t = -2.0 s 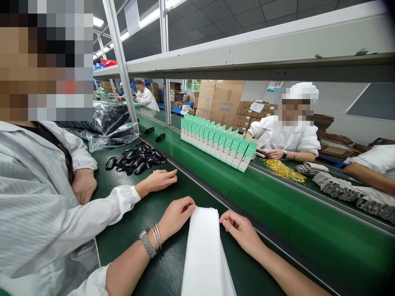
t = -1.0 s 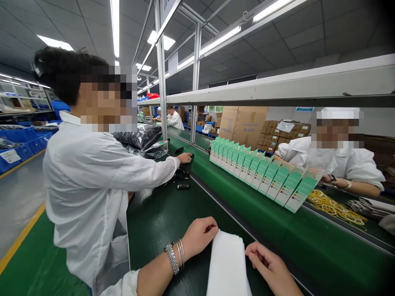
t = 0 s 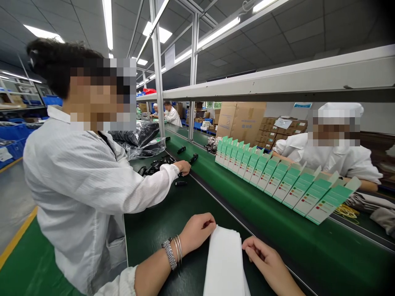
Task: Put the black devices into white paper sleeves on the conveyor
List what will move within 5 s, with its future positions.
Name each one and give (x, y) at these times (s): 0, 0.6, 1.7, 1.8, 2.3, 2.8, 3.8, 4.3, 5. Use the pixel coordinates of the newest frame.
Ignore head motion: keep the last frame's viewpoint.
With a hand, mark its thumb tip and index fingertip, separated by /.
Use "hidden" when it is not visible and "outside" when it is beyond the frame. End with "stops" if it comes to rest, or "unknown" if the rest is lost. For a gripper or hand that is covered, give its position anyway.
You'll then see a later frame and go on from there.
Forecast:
black handheld device: (194, 159) (194, 159) (194, 159) (194, 159) (194, 159) (194, 159) (225, 176) (236, 192) hidden
white paper sleeve: (224, 264) (224, 264) (224, 264) (224, 264) (224, 264) (224, 264) (224, 264) (220, 259) (232, 250)
left hand: (215, 225)/(215, 230) (214, 224)/(215, 229) (216, 222)/(215, 229) (216, 219)/(215, 227) (209, 209)/(210, 216) (207, 209)/(209, 216) (217, 215)/(217, 223) (221, 221)/(220, 225) (214, 206)/(213, 211)
right hand: (246, 247)/(243, 253) (246, 246)/(243, 253) (248, 247)/(243, 252) (249, 247)/(244, 250) (251, 248)/(246, 248) (253, 244)/(248, 243) (224, 181)/(230, 177) (236, 199)/(249, 183) (231, 203)/(226, 209)

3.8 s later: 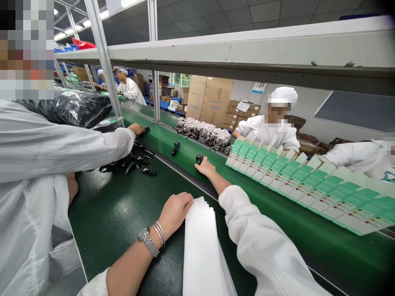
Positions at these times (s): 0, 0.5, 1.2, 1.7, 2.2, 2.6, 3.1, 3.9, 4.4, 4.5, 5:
black handheld device: (199, 160) (215, 177) hidden hidden hidden hidden hidden hidden hidden hidden hidden
black handheld device: (176, 149) (176, 149) (176, 149) (176, 149) (205, 162) (210, 184) hidden hidden hidden hidden hidden
white paper sleeve: (201, 248) (201, 255) (210, 244) (335, 241) stops
white paper sleeve: hidden hidden hidden (201, 249) (201, 249) (204, 257) (217, 233) (286, 207) stops
left hand: (193, 199)/(193, 207) (197, 204)/(196, 208) (189, 192)/(189, 197) (196, 199)/(193, 207) (196, 201)/(194, 204) (201, 205)/(200, 208) (187, 189)/(187, 195) (192, 194)/(192, 200) (193, 195)/(193, 199) (193, 195)/(193, 199) (194, 198)/(192, 200)
right hand: (196, 164)/(202, 160) (211, 181)/(221, 163) (207, 187)/(202, 193) (198, 167)/(199, 158) (204, 168)/(210, 157) (205, 190)/(213, 166) (214, 181)/(207, 184) (211, 189)/(207, 190) stops

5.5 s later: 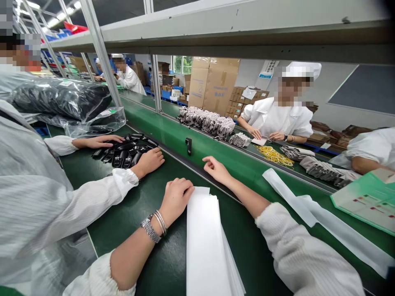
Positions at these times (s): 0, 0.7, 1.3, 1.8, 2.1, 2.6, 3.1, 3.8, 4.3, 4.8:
black handheld device: (189, 146) (215, 156) (214, 173) hidden hidden hidden hidden hidden hidden hidden
white paper sleeve: (204, 242) (204, 242) (208, 250) (214, 236) (255, 182) (285, 188) stops
left hand: (193, 187)/(192, 194) (195, 186)/(195, 193) (201, 194)/(202, 198) (193, 181)/(192, 187) (200, 192)/(198, 189) (199, 189)/(199, 195) (201, 195)/(202, 190) (196, 188)/(196, 193) stops
right hand: (205, 167)/(202, 161) (210, 161)/(218, 148) (209, 178)/(219, 156) (208, 182)/(199, 186) (240, 155)/(241, 161) (190, 288)/(192, 273) (216, 186)/(208, 181) (211, 180)/(203, 184) stops

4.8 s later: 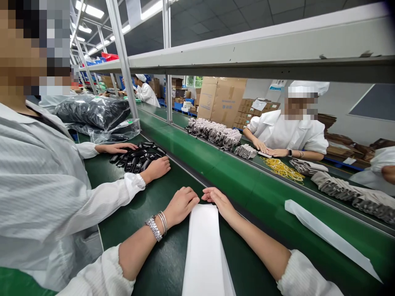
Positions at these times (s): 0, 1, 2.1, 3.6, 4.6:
right hand: (210, 191)/(204, 192) (208, 194)/(204, 194) (206, 197)/(202, 197) stops

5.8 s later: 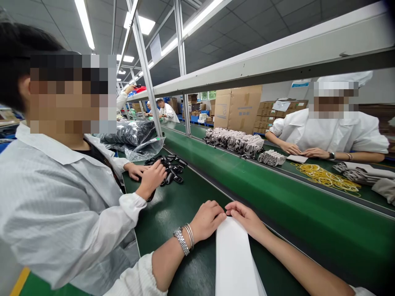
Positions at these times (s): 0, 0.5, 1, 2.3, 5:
left hand: (226, 214)/(225, 218) (226, 215)/(225, 220) (229, 219)/(228, 223) (231, 222)/(231, 227) (232, 220)/(231, 218)
right hand: (231, 210)/(226, 210) (230, 212)/(226, 211) (233, 215)/(228, 214) (235, 219)/(230, 217) (234, 212)/(229, 207)

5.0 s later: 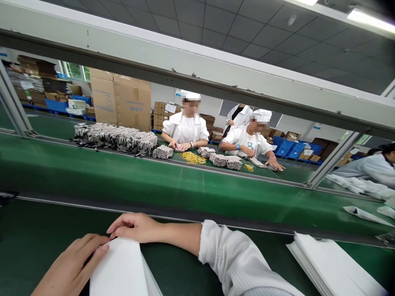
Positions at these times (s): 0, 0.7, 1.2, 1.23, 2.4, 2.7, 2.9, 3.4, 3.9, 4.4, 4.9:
left hand: (109, 248)/(111, 244) (110, 250)/(113, 247) (107, 250)/(112, 250) (107, 250)/(112, 250) (104, 251)/(109, 256) (105, 251)/(109, 256) (106, 250)/(111, 254) (108, 250)/(112, 246) stops

